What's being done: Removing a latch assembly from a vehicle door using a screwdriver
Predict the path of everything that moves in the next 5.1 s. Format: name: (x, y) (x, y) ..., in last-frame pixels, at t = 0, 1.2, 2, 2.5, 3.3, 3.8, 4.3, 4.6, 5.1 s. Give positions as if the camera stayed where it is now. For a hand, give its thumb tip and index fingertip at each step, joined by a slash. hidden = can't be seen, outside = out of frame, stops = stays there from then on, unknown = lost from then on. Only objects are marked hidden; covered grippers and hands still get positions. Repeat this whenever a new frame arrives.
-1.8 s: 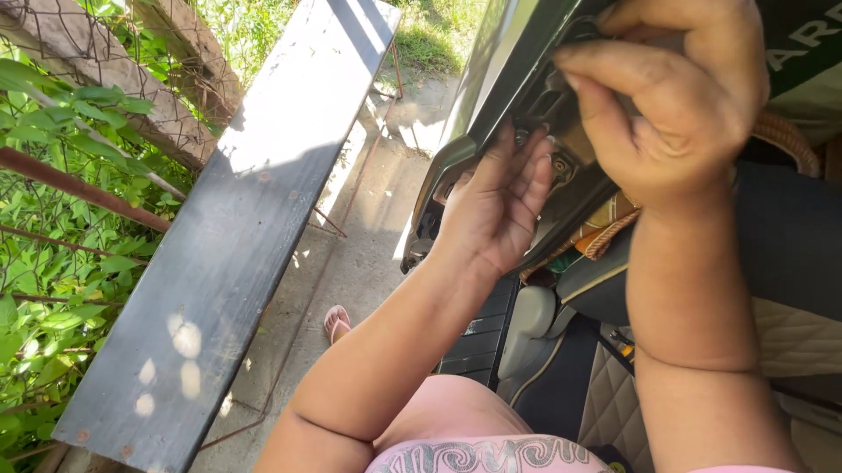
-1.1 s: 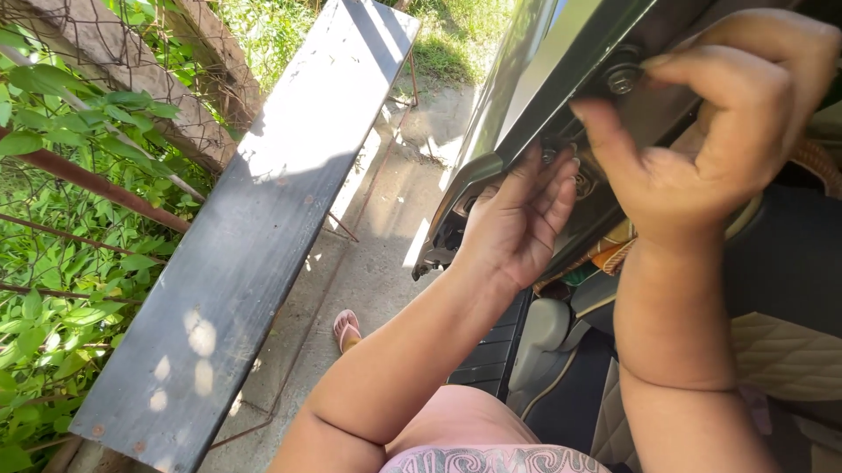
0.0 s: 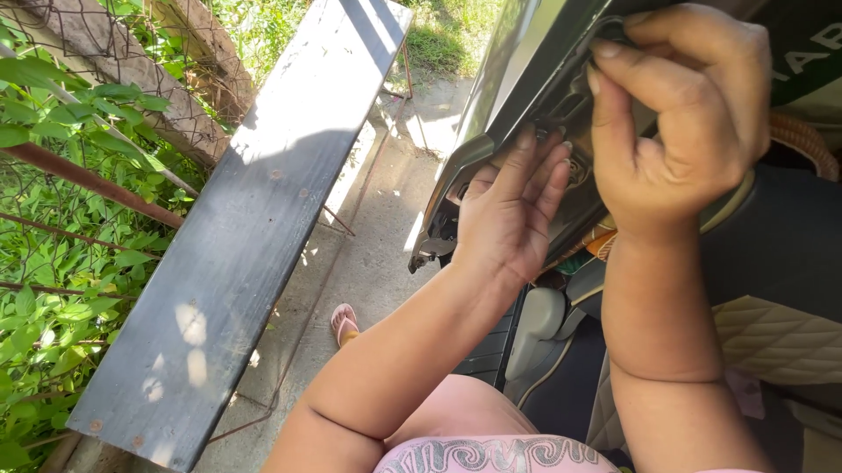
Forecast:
dark slotted latch plate: (572, 87) (566, 95) (569, 94) (566, 93) (569, 96) (567, 95) (560, 95) (562, 99) (593, 116)
silver bolt: (605, 39) hidden hidden hidden (605, 60) (600, 58) (595, 57) (599, 60) (630, 82)
silver bolt: (541, 134) (539, 136) (540, 139) (538, 135) hidden hidden (534, 135) (543, 133) (538, 169)
left hand: (528, 136)/(530, 137) (534, 136)/(564, 154) (517, 138)/(590, 160) (524, 132)/(567, 135) (537, 132)/(574, 141) (540, 133)/(540, 149) (515, 137)/(567, 133) (538, 133)/(555, 137) (555, 151)/(558, 158)
right hand: (607, 56)/(607, 52) (593, 42)/(599, 47) (599, 42)/(603, 53) (598, 40)/(604, 54) (603, 47)/(618, 42) (595, 52)/(607, 55) (594, 42)/(605, 50) (598, 49)/(609, 55) (619, 60)/(658, 82)

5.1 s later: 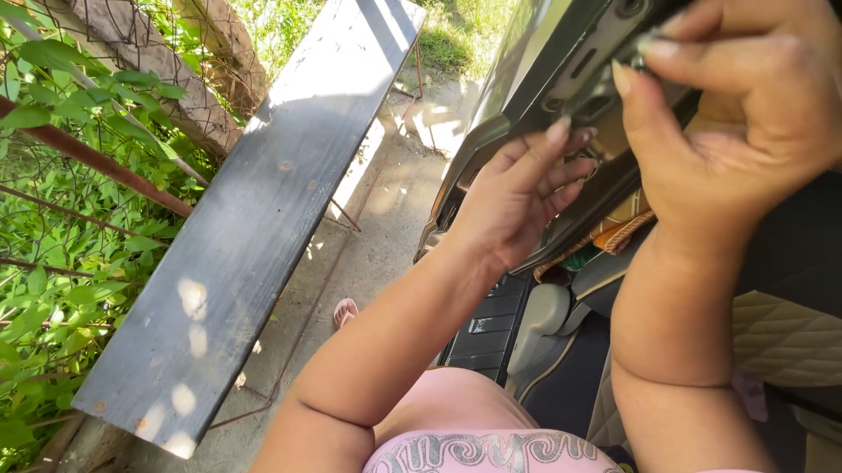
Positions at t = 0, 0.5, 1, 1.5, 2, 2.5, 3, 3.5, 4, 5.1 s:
dark slotted latch plate: (601, 95) (604, 184) (555, 218) (538, 254) (473, 241) (412, 278) (279, 349) outside outside outside
silver bolt: (638, 55) (672, 166) (622, 213) (601, 264) (517, 222) (422, 265) hidden hidden hidden outside
silver bolt: (545, 150) (538, 190) (487, 212) (476, 233) (428, 253) (391, 290) (280, 364) outside outside outside
left hand: (563, 133)/(565, 141) (545, 215)/(516, 180) (493, 232)/(483, 220) (478, 254)/(475, 244) (435, 263)/(426, 241) (390, 300)/(389, 282) (274, 379)/(281, 349) outside outside outside
right hand: (628, 34)/(664, 54) (653, 173)/(716, 180) (607, 231)/(652, 225) (587, 281)/(621, 276) (510, 225)/(531, 205) (423, 270)/(435, 255) (278, 358)/(251, 349) outside outside unknown

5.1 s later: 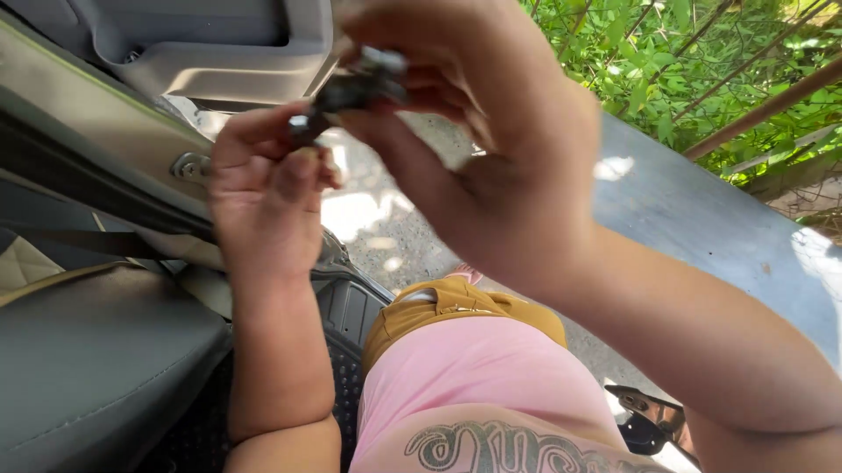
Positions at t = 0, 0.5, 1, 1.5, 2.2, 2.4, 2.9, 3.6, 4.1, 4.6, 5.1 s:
dark slotted latch plate: (345, 95) (109, 47) (52, 42) (65, 53) (74, 34) (73, 40) (48, 47) (21, 60) (78, 50) (93, 54) (282, 97)
silver bolt: (385, 63) hidden hidden hidden hidden hidden hidden hidden hidden hidden (355, 80)
silver bolt: (300, 125) (159, 81) (92, 74) (106, 80) (113, 80) (119, 78) (123, 94) (110, 106) (138, 96) (138, 103) (210, 116)
left hand: (309, 161)/(292, 120) (146, 104)/(162, 97) (86, 94)/(101, 51) (98, 103)/(112, 62) (100, 96)/(117, 52) (106, 94)/(118, 52) (109, 108)/(120, 74) (98, 120)/(116, 95) (130, 106)/(143, 77) (123, 115)/(143, 109) (215, 135)/(208, 104)

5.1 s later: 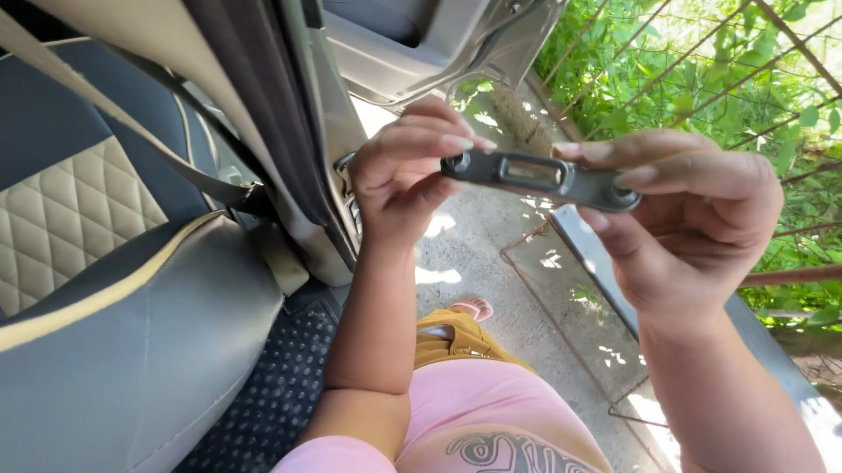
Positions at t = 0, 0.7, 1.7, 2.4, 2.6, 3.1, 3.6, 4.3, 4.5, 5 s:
dark slotted latch plate: (539, 177) (547, 259) (318, 18) (291, 55) (397, 92) outside outside outside outside outside
silver bolt: (622, 193) (623, 307) hidden hidden (412, 62) outside outside outside outside outside
silver bolt: (457, 163) (463, 213) (339, 73) (324, 93) (419, 187) (696, 463) outside hidden hidden hidden
left hand: (454, 182)/(459, 151) (461, 226)/(467, 201) (320, 83)/(348, 53) (311, 106)/(338, 76) (410, 170)/(433, 124) outside outside outside outside outside
right hand: (598, 220)/(646, 188) (613, 325)/(654, 303) outside unknown

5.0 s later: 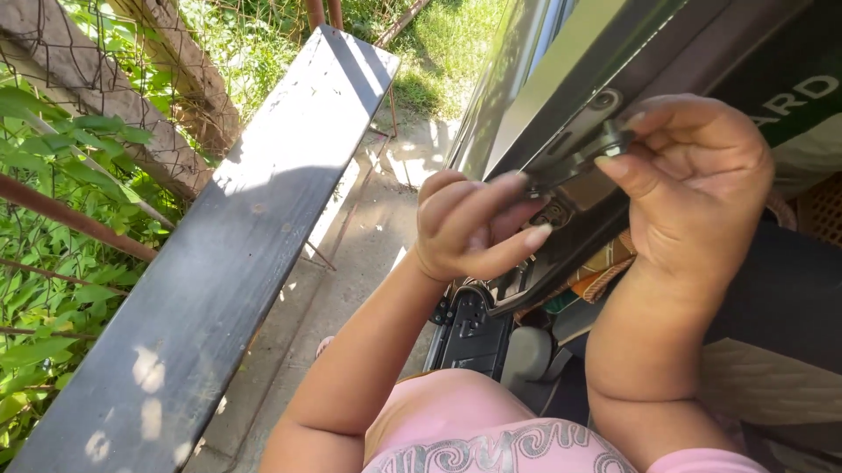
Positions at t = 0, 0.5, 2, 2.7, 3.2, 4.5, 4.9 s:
dark slotted latch plate: (572, 163) (564, 158) (565, 145) (570, 143) (563, 145) (570, 143) (574, 141)
silver bolt: (613, 145) (599, 134) stops
left hand: (538, 195)/(536, 220) (531, 203)/(443, 119) (527, 199)/(476, 116) (549, 191)/(570, 169) (531, 198)/(574, 158) (550, 187)/(581, 155) (531, 182)/(585, 153)
right hand: (601, 157)/(645, 122) (584, 140)/(637, 114) (582, 135)/(634, 124) (585, 131)/(635, 128) (539, 225)/(569, 195) (532, 194)/(547, 200) (538, 194)/(537, 208)

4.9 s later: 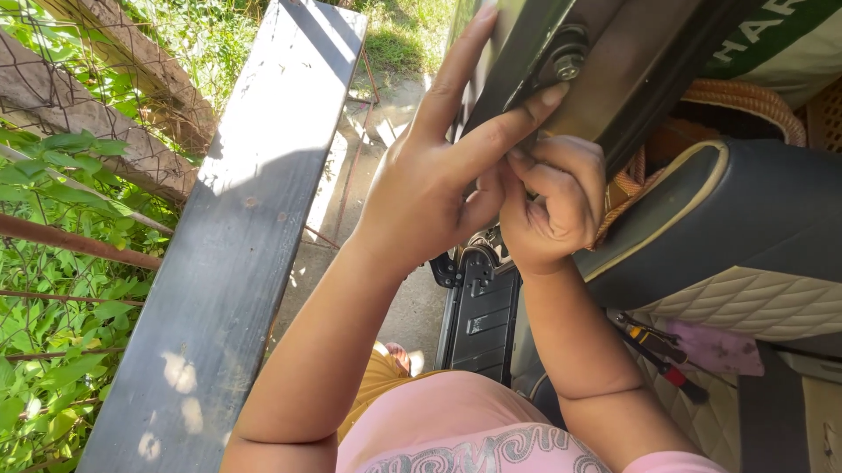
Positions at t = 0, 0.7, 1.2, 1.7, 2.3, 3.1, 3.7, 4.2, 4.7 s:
dark slotted latch plate: (542, 85) (544, 84) (543, 85) (544, 83) (545, 81) (539, 85) (544, 80) (530, 108) hidden
left hand: (502, 138)/(556, 97) (487, 131)/(552, 99) (497, 135)/(554, 99) (510, 133)/(553, 96) (512, 138)/(552, 96) (472, 148)/(545, 94) (477, 164)/(553, 95) (492, 167)/(550, 93) (482, 165)/(542, 106)
right hand: (513, 149)/(514, 164) (506, 151)/(533, 149) (516, 155)/(511, 158) (507, 154)/(525, 158) (511, 153)/(512, 160) (514, 147)/(515, 153) (502, 158)/(516, 149) (501, 171)/(505, 162) (512, 166)/(522, 160)

